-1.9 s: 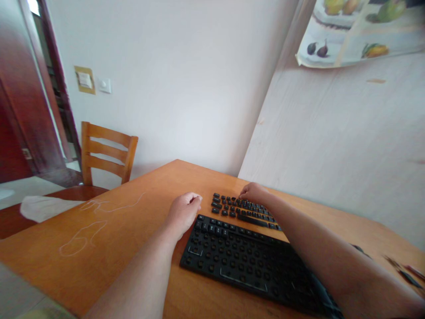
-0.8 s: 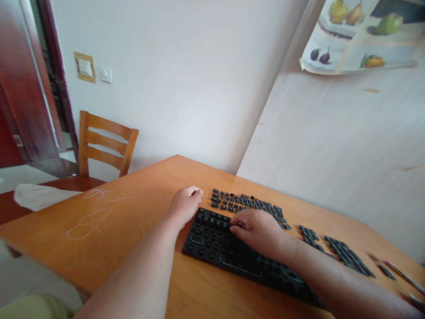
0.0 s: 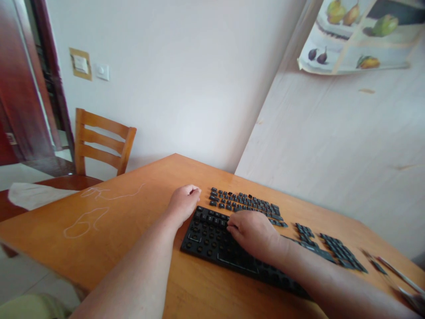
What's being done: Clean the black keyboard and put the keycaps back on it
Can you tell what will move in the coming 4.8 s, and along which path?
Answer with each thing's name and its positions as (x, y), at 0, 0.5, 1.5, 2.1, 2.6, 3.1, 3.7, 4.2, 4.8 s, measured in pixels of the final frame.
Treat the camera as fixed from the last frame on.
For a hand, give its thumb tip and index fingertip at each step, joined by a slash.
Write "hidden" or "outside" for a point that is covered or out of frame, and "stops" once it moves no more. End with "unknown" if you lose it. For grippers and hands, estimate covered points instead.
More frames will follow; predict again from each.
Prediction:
black keycap: hidden hidden (241, 191) (237, 225) (237, 225) (236, 225) hidden hidden (234, 226)
right hand: (231, 228)/(234, 233) (247, 191)/(246, 193) (242, 192)/(242, 193) (240, 227)/(237, 228) (239, 228)/(237, 230) (238, 227)/(240, 232) (238, 228)/(241, 235) (237, 228)/(242, 236) (255, 196)/(254, 200)

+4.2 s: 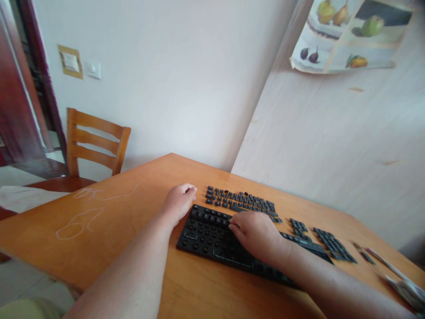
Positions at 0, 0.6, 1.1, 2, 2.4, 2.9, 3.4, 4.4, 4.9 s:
black keycap: hidden hidden (242, 191) (241, 197) (241, 222) (238, 223) stops
right hand: (233, 225)/(238, 232) (251, 193)/(249, 197) (243, 194)/(242, 193) (243, 201)/(243, 201) (244, 226)/(241, 225) (242, 229)/(240, 228) (241, 229)/(240, 230) (248, 193)/(249, 193) (248, 193)/(249, 194)

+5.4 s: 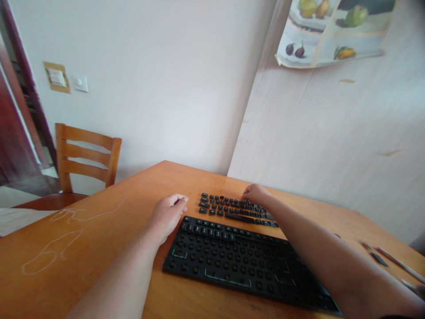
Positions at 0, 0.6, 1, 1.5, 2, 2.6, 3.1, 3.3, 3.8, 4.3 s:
black keycap: (243, 198) (241, 231) (240, 237) stops
left hand: (189, 199)/(188, 206) (190, 199)/(189, 205) (189, 199)/(189, 204) (189, 199)/(189, 204) (190, 199)/(189, 204) (191, 199)/(187, 202) (170, 187)/(167, 188) (158, 175)/(156, 176) (176, 174)/(176, 175) (170, 181)/(170, 180)
right hand: (243, 199)/(246, 201) (243, 234)/(241, 234) (244, 241)/(241, 241) (243, 241)/(243, 245) (244, 242)/(244, 246) (301, 239)/(306, 256) (307, 231)/(314, 249) (306, 230)/(312, 249) (303, 232)/(306, 247) (291, 221)/(285, 222)

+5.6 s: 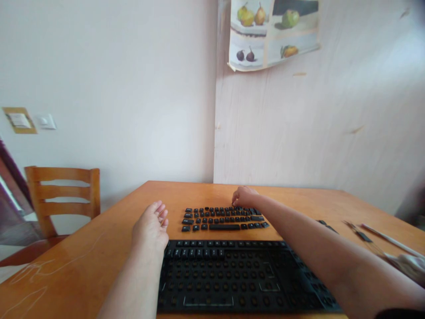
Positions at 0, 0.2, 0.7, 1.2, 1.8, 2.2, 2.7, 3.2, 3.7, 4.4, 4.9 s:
black keycap: (234, 205) (234, 205) (231, 206) (232, 247) (231, 249) stops
left hand: (160, 203)/(162, 203) (162, 202)/(163, 203) (164, 202)/(165, 203) (177, 202)/(179, 202) stops
right hand: (236, 206)/(234, 204) (235, 206)/(234, 204) (232, 211)/(232, 210) (234, 253)/(234, 251) (233, 256)/(234, 254) (234, 256)/(235, 255) (238, 249)/(236, 258) (241, 247)/(237, 255) (247, 204)/(244, 203) (241, 205)/(242, 205) (242, 206)/(241, 205)

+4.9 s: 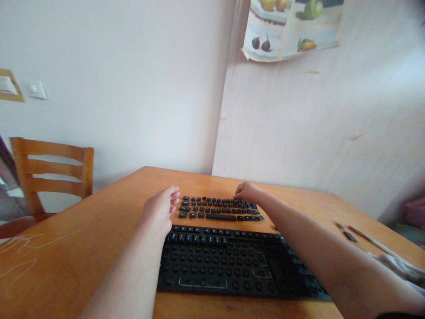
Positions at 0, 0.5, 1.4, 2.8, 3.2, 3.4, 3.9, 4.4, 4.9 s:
black keycap: (236, 197) (234, 198) (233, 240) stops
black keycap: hidden hidden hidden hidden hidden (244, 197) (240, 198) (238, 196) (239, 238)
right hand: (238, 199)/(238, 199) (236, 199)/(237, 200) (237, 243)/(236, 242) (253, 210)/(253, 215) (252, 198)/(251, 199) (246, 198)/(245, 197) (241, 200)/(242, 199) (240, 199)/(241, 201) (242, 240)/(241, 241)

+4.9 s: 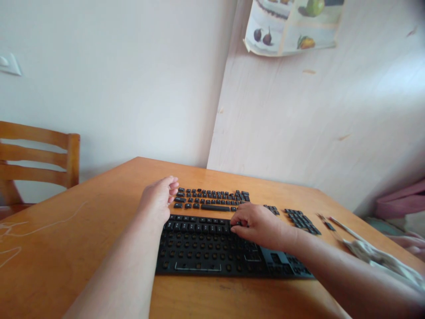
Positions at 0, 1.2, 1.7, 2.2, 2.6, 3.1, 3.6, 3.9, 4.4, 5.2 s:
black keycap: hidden hidden (239, 191) (237, 191) (238, 199) (240, 228) stops
right hand: (236, 228)/(234, 229) (242, 203)/(239, 205) (241, 192)/(240, 191) (238, 192)/(239, 192) (241, 203)/(240, 204) (243, 231)/(242, 231) (242, 232)/(245, 238) (241, 233)/(246, 239) (248, 213)/(248, 218) (252, 195)/(249, 191)

